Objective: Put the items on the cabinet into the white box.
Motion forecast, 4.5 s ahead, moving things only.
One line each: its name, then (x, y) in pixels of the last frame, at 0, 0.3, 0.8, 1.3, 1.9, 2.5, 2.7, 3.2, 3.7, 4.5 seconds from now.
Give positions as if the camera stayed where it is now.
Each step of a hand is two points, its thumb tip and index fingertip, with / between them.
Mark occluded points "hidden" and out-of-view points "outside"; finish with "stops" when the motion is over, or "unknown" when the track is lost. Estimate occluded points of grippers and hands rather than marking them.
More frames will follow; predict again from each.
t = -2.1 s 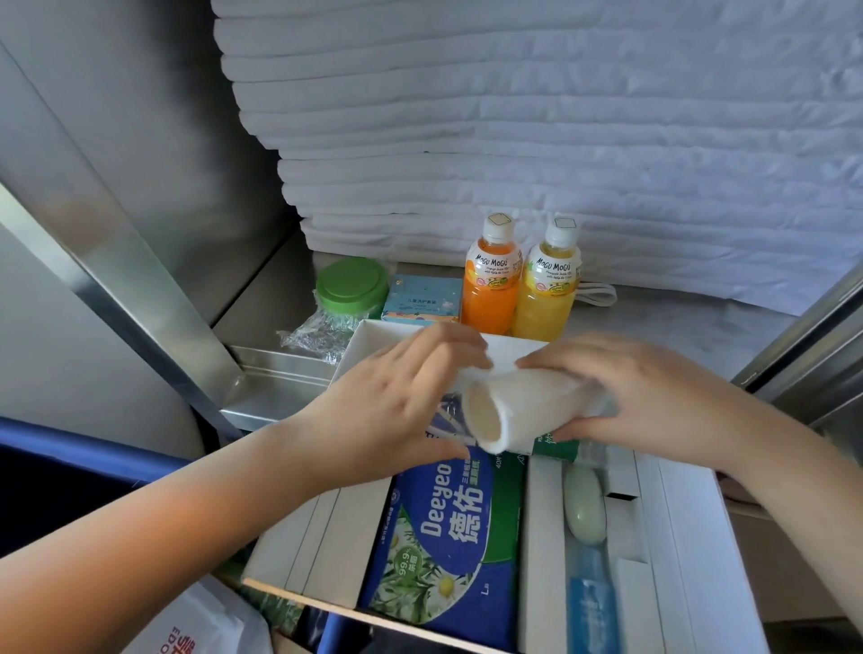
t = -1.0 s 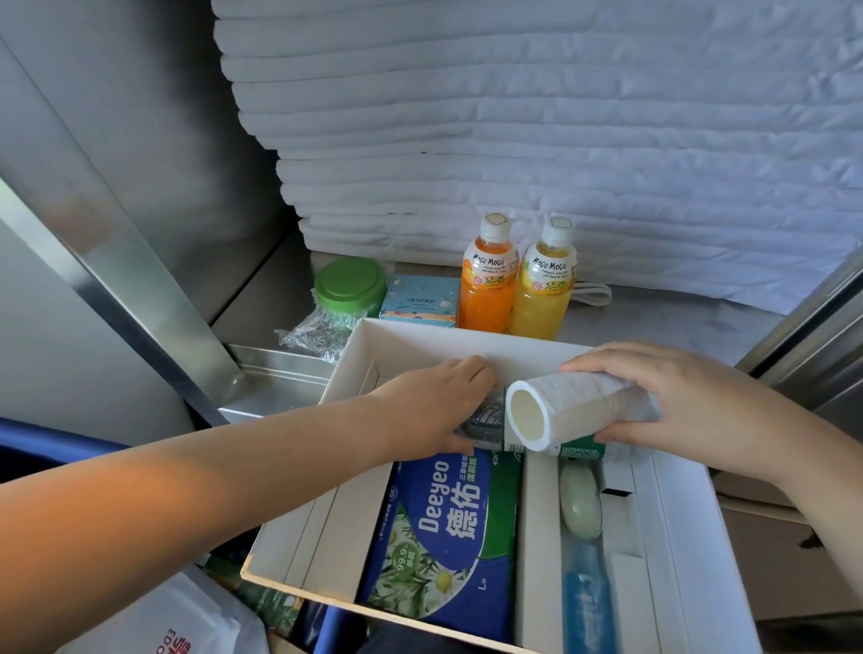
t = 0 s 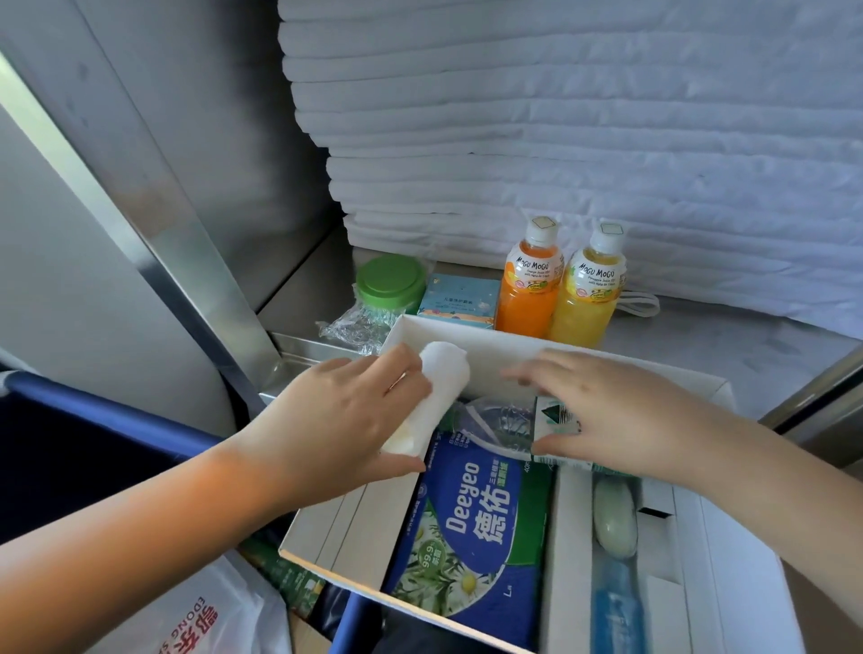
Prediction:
white lint roller refill roll: (425, 398) (420, 392) (421, 392) (425, 368) (429, 434) (424, 393) stops
clear water bottle with green cap: (546, 429) (552, 429) (553, 417) stops
small light blue carton: (460, 301) (460, 301) (460, 301) (460, 301) (460, 301) (460, 301) (460, 301) (471, 299) (471, 250) (484, 472)
left hand: (416, 471)/(410, 393) (404, 485)/(394, 396) (426, 460)/(438, 397) (428, 441)/(440, 389) (436, 442)/(449, 382) (477, 292)/(491, 266) (472, 303)/(486, 265) (468, 328)/(484, 274) (458, 288)/(475, 216) (472, 526)/(503, 412)
right hand: (521, 444)/(491, 366) (540, 444)/(512, 392) (544, 431)/(516, 372) (546, 425)/(518, 361) (550, 429)/(526, 357) (577, 371)/(544, 356) (580, 377)/(547, 361) (578, 380)/(548, 363) (568, 373)/(547, 365) (579, 388)/(553, 375)

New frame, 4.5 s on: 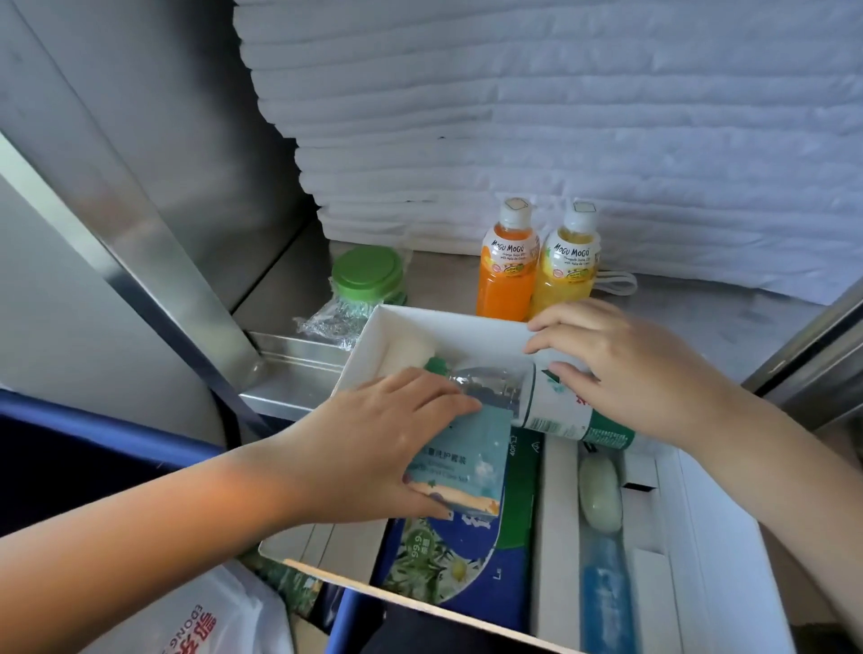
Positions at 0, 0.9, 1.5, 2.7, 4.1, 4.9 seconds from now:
white lint roller refill roll: (402, 360) (402, 360) (402, 360) (402, 360) (420, 418) (413, 410)
small light blue carton: (461, 456) (484, 451) (485, 427) stops
left hand: (456, 511)/(482, 396) (419, 515)/(507, 466) (442, 467)/(530, 418) (493, 509)/(507, 442) (422, 421)/(440, 393) (452, 372)/(459, 290)
right hand: (558, 368)/(531, 356) (545, 450)/(511, 371) (542, 424)/(501, 345) (542, 420)/(506, 338) (551, 401)/(515, 334) (553, 287)/(559, 225)

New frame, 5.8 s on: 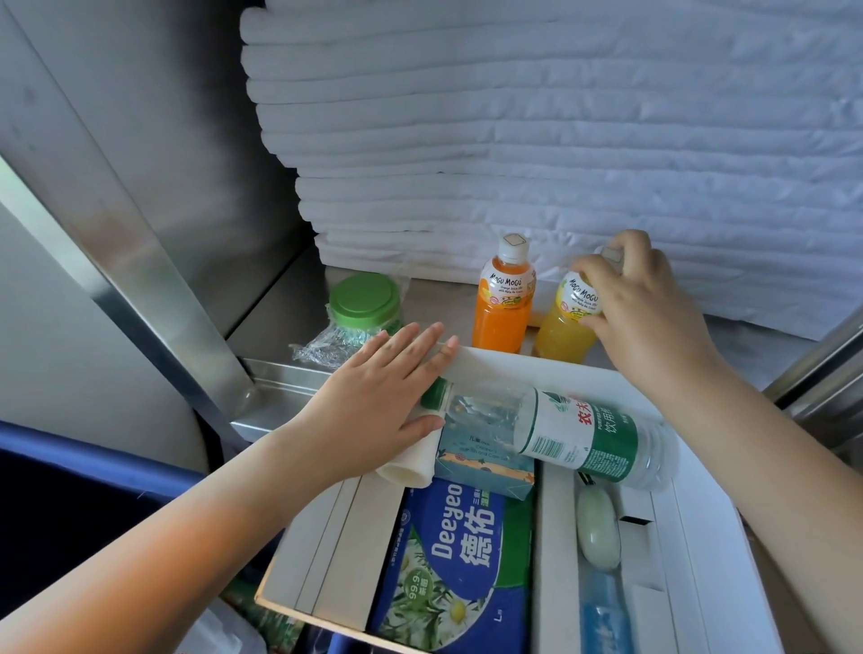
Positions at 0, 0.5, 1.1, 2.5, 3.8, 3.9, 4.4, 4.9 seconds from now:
white power bank with cable loop: (608, 321) (608, 321) (537, 299) (498, 326) (490, 468) (482, 507) (451, 563) (466, 573)
yellow Mogu Mogu drink bottle: (574, 310) (619, 318) (633, 307) stops
orange Mogu Mogu drink bottle: (504, 297) (504, 297) (492, 304) (437, 270) stops
left hand: (451, 411)/(455, 325) (461, 362)/(467, 313) (507, 268)/(513, 214) (451, 388)/(462, 319) (469, 531)/(457, 421) (474, 567)/(463, 447) (419, 621)/(416, 518) (438, 576)/(449, 513)
right hand: (594, 323)/(588, 274) (672, 320)/(639, 280) (573, 312)/(550, 279) (528, 346)/(495, 300) (519, 505)/(481, 414) (512, 549)/(472, 454) (533, 552)/(463, 495) (585, 508)/(550, 503)

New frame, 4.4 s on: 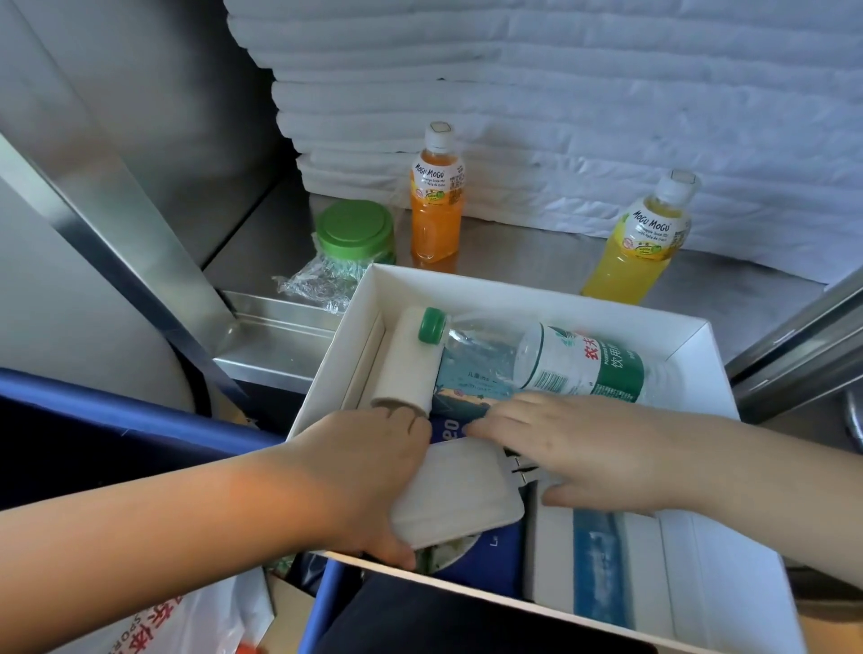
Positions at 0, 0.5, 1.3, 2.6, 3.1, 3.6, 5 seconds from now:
white power bank with cable loop: (452, 494) (466, 504) (473, 525) (470, 496) stops
yellow Mogu Mogu drink bottle: (642, 244) (642, 244) (642, 244) (629, 253) (673, 202) (639, 382) (607, 517)
left hand: (417, 548)/(414, 452) (436, 507)/(446, 448) (515, 513)/(569, 437) (526, 395)/(553, 306) (613, 253)/(654, 88) (665, 304)/(737, 250) unknown
right hand: (532, 484)/(463, 429) (583, 443)/(549, 438) (604, 425)/(574, 426) (626, 239)/(676, 165) (654, 204)/(790, 41) (648, 412)/(668, 183) (646, 471)/(568, 452)

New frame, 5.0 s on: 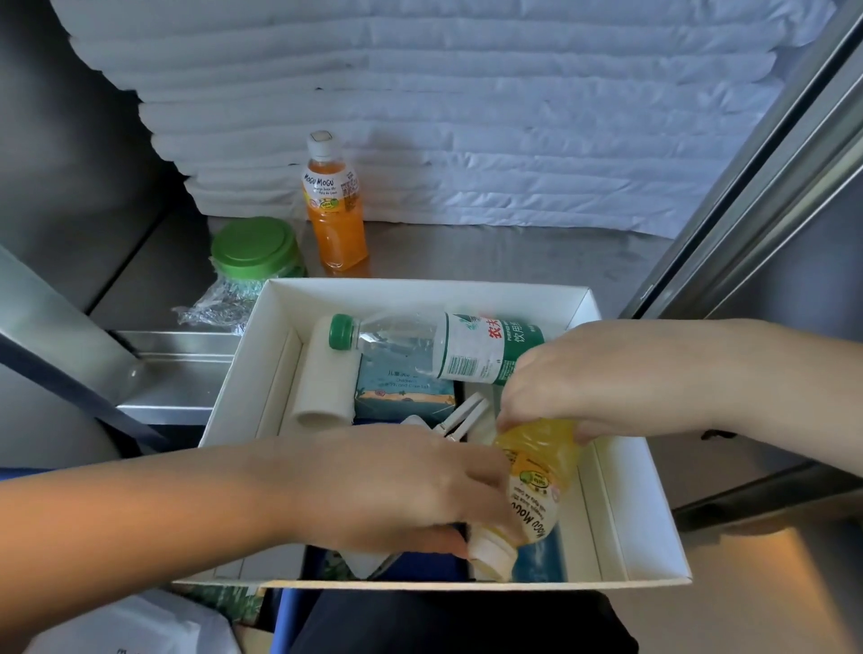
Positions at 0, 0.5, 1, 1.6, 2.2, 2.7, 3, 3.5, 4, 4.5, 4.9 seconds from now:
yellow Mogu Mogu drink bottle: (530, 483) (547, 473) (564, 463) (566, 460) (572, 467) (570, 468) (568, 474) (569, 473) (565, 455) stops

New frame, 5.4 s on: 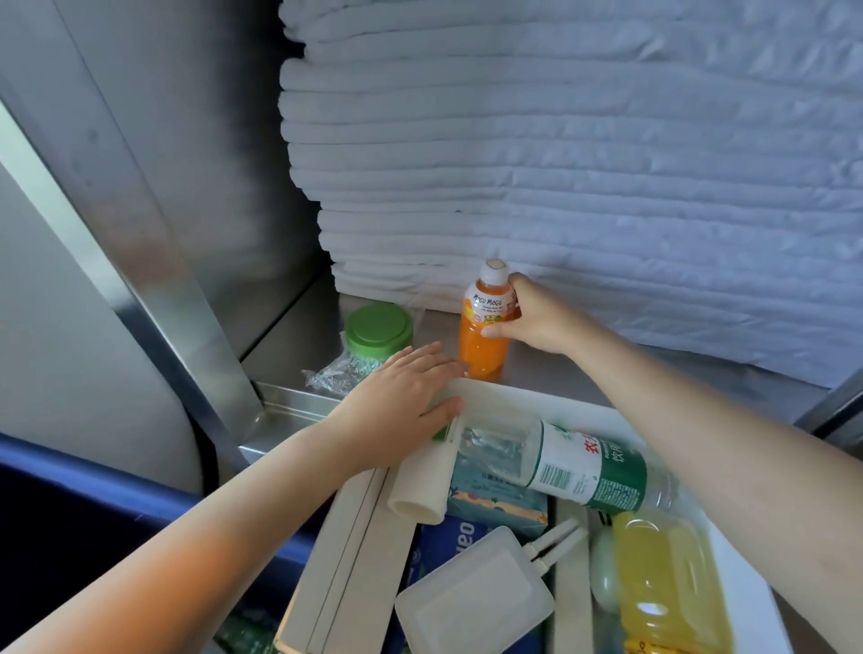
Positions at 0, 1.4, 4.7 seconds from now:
orange Mogu Mogu drink bottle: (485, 322) (583, 340) (582, 624)
left hand: (465, 392)/(475, 352) (603, 267)/(607, 240) (534, 622)/(573, 610)
right hand: (476, 332)/(485, 290) (544, 404)/(570, 334) (588, 526)/(549, 507)

